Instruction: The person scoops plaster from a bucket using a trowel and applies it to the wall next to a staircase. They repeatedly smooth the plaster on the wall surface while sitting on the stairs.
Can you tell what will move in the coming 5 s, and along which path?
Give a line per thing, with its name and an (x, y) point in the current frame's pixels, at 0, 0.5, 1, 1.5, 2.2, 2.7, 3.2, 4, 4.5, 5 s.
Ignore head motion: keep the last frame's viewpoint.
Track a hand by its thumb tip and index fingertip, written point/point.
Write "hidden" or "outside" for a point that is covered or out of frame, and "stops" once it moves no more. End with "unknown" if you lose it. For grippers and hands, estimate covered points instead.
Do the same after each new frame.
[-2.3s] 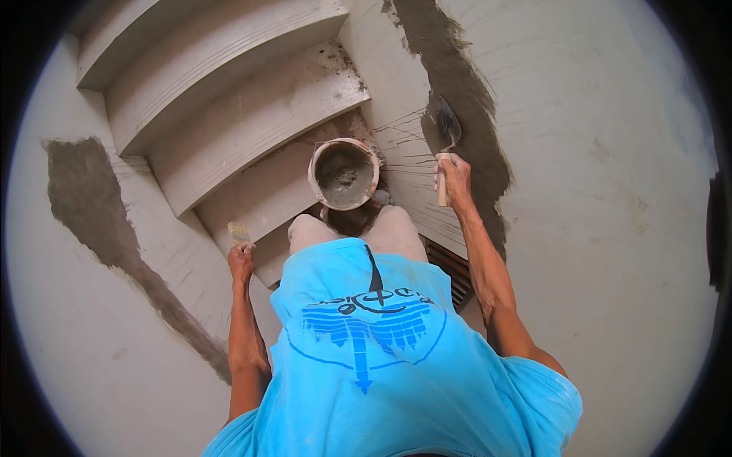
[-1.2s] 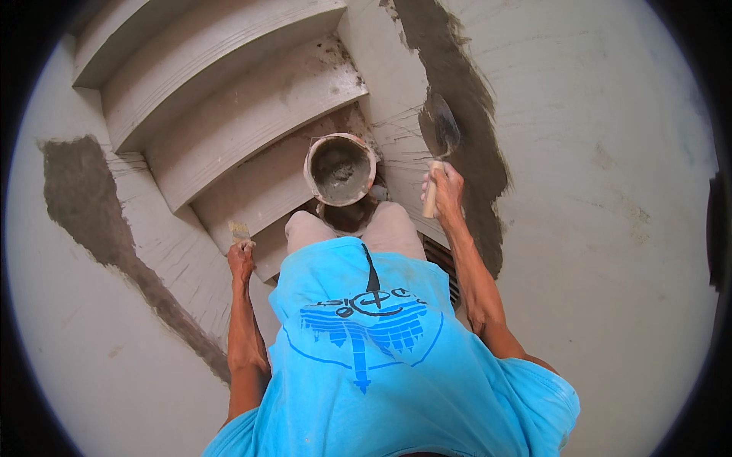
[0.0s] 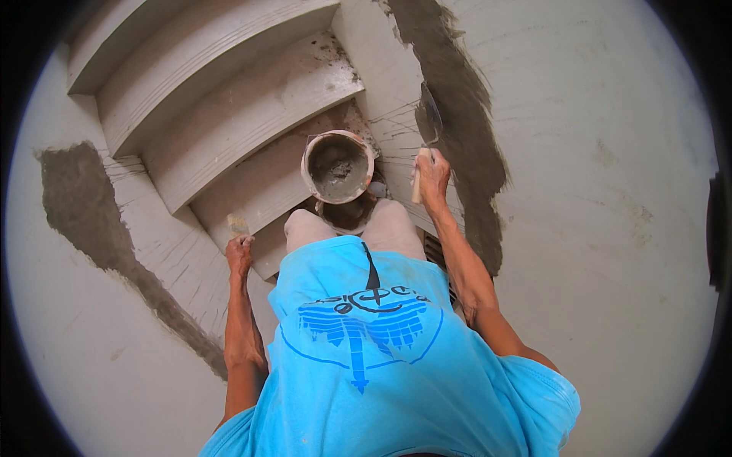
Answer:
metal trowel with wooden handle: (431, 131) (433, 136) (435, 142) (436, 150) (450, 154) (443, 161) (442, 171) (386, 181) (405, 175) (440, 132)
small paintbrush: (239, 227) (238, 230) (239, 229) (242, 229) (238, 213) (238, 205) (231, 211) (242, 214) (283, 207) (293, 210)
left hand: (249, 237)/(249, 239) (247, 241)/(249, 242) (248, 239)/(249, 240) (250, 240)/(252, 242) (248, 222)/(249, 226) (247, 216)/(249, 219) (239, 222)/(241, 225) (252, 225)/(252, 226) (296, 218)/(299, 219) (307, 226)/(309, 221)
right hand: (419, 157)/(419, 160) (423, 164)/(420, 165) (424, 169)/(421, 168) (428, 182)/(424, 181) (441, 181)/(436, 175) (432, 188)/(430, 189) (430, 197)/(426, 198) (400, 209)/(407, 202) (397, 210)/(396, 207) (423, 168)/(420, 165)

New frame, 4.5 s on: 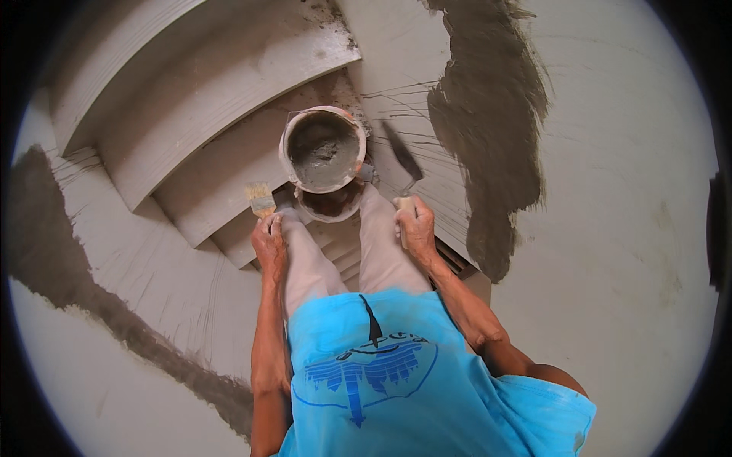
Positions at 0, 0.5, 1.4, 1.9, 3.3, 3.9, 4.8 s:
metal trowel with wooden handle: (411, 170) (461, 127) (465, 118) (453, 114) (444, 154) (443, 135) (415, 125)
small paintbrush: (262, 203) (274, 206) (270, 214) (267, 218) (256, 231) (253, 235) (250, 241)
left hand: (278, 217)/(281, 217) (291, 226)/(293, 219) (285, 234)/(288, 226) (283, 238)/(285, 232) (272, 250)/(274, 245) (269, 253)/(271, 248) (265, 259)/(266, 254)
right hand: (400, 211)/(397, 207) (437, 167)/(433, 162) (438, 160)/(432, 157) (430, 158)/(422, 155) (413, 195)/(407, 192) (404, 184)/(403, 183) (390, 178)/(388, 175)

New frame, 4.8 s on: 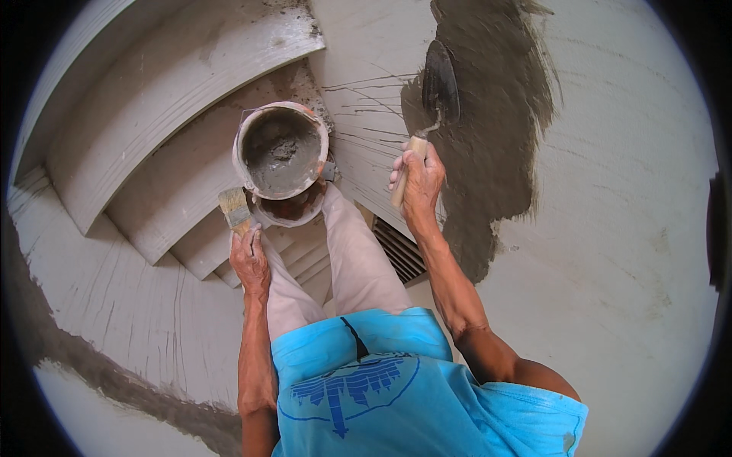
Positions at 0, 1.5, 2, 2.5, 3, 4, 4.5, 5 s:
metal trowel with wooden handle: (438, 110) (452, 142) (452, 145) (455, 161) (449, 152) (441, 150) (444, 129) (445, 127)
small paintbrush: (238, 214) (229, 223) (228, 227) (226, 229) (224, 233) (222, 237) stops
left hand: (256, 233)/(256, 228) (249, 243)/(249, 239) (247, 246)/(247, 241) (245, 248)/(245, 244) (244, 252)/(244, 246) (241, 256)/(242, 251) stops
right hand: (409, 155)/(405, 151) (417, 189)/(408, 183) (418, 190)/(408, 183) (417, 203)/(407, 197) (415, 199)/(406, 193) (409, 202)/(401, 196) (411, 185)/(401, 181) (414, 187)/(402, 182)

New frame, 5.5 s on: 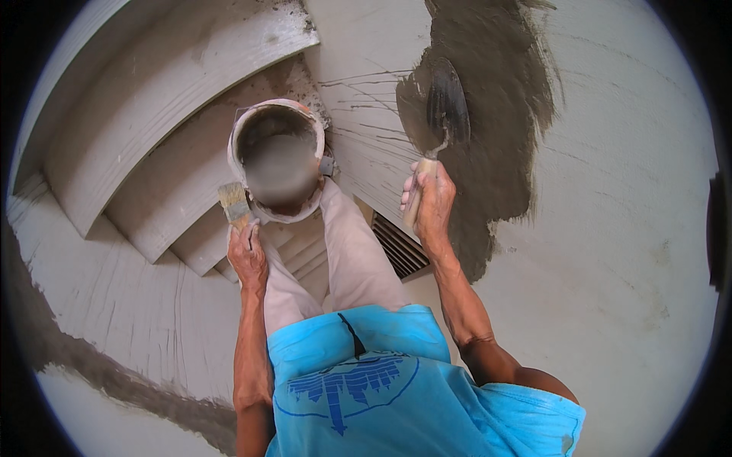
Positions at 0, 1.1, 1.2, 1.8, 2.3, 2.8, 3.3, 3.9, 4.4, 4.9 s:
metal trowel with wooden handle: (446, 126) (284, 159) (283, 158) (293, 152) (292, 151) (296, 158) (313, 163) (308, 162) (316, 168) (373, 145)
left hand: (255, 228)/(256, 222) (261, 239)/(260, 230) (262, 240)/(261, 231) (264, 239)/(263, 230) (267, 235)/(266, 226) (266, 232)/(268, 223) (269, 231)/(268, 221) (264, 227)/(264, 219) stops
right hand: (423, 175)/(414, 171) (317, 168)/(312, 157) (314, 166)/(308, 155) (312, 158)/(308, 150) (315, 151)/(307, 148) (329, 157)/(313, 146) (341, 175)/(332, 157) (334, 184)/(336, 171) (334, 192)/(337, 179) (362, 175)/(367, 163)

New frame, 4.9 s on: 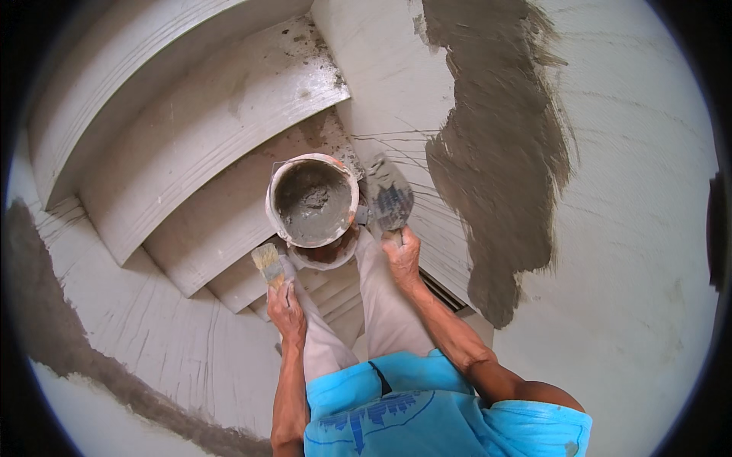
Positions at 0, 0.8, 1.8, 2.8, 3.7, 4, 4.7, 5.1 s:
metal trowel with wooden handle: (392, 210) (441, 181) (469, 177) (480, 187) (465, 169) (478, 172) (474, 169) (481, 182)
small paintbrush: (271, 267) (265, 265) (264, 258) (258, 261) stops
left hand: (290, 287)/(291, 281) (286, 285)/(286, 279) (284, 281)/(283, 275) (277, 281)/(277, 276) stops
right hand: (384, 241)/(388, 228) (421, 222)/(412, 205) (455, 224)/(428, 209) (451, 235)/(432, 220) (451, 216)/(431, 206) (458, 218)/(440, 206) (454, 210)/(439, 200) (454, 225)/(443, 214)

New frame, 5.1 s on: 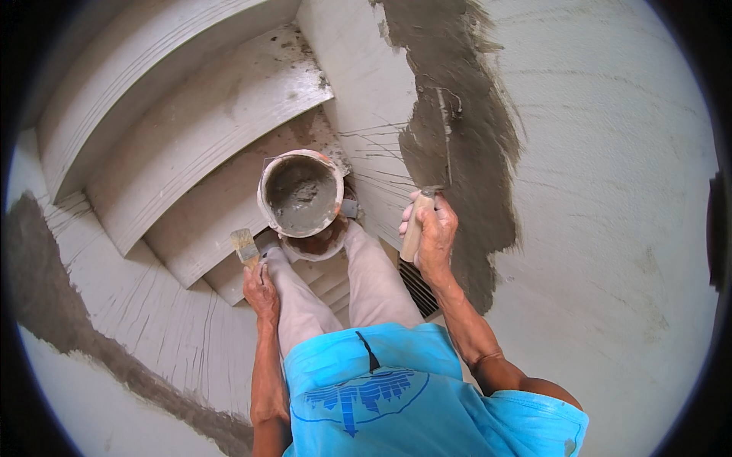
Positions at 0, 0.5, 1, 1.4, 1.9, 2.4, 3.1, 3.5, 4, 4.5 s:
metal trowel with wooden handle: (447, 167) (467, 175) (428, 159) (419, 116) (427, 104) (432, 93) (431, 104) (437, 104) (445, 110) (457, 112)
small paintbrush: (246, 249) (246, 247) (243, 249) (238, 257) (232, 264) (232, 264) (228, 263) stops
left hand: (264, 267)/(264, 262) (264, 265)/(264, 261) (261, 267)/(261, 261) (257, 272)/(256, 268) (251, 278)/(251, 275) (250, 277)/(250, 274) (247, 275)/(246, 272) stops
right hand: (421, 208)/(412, 199) (438, 216)/(426, 205) (412, 203)/(399, 188) (399, 159)/(389, 150) (404, 147)/(392, 138) (411, 135)/(396, 126) (415, 149)/(396, 144) (421, 146)/(401, 143) (425, 155)/(406, 148) (435, 157)/(415, 150)

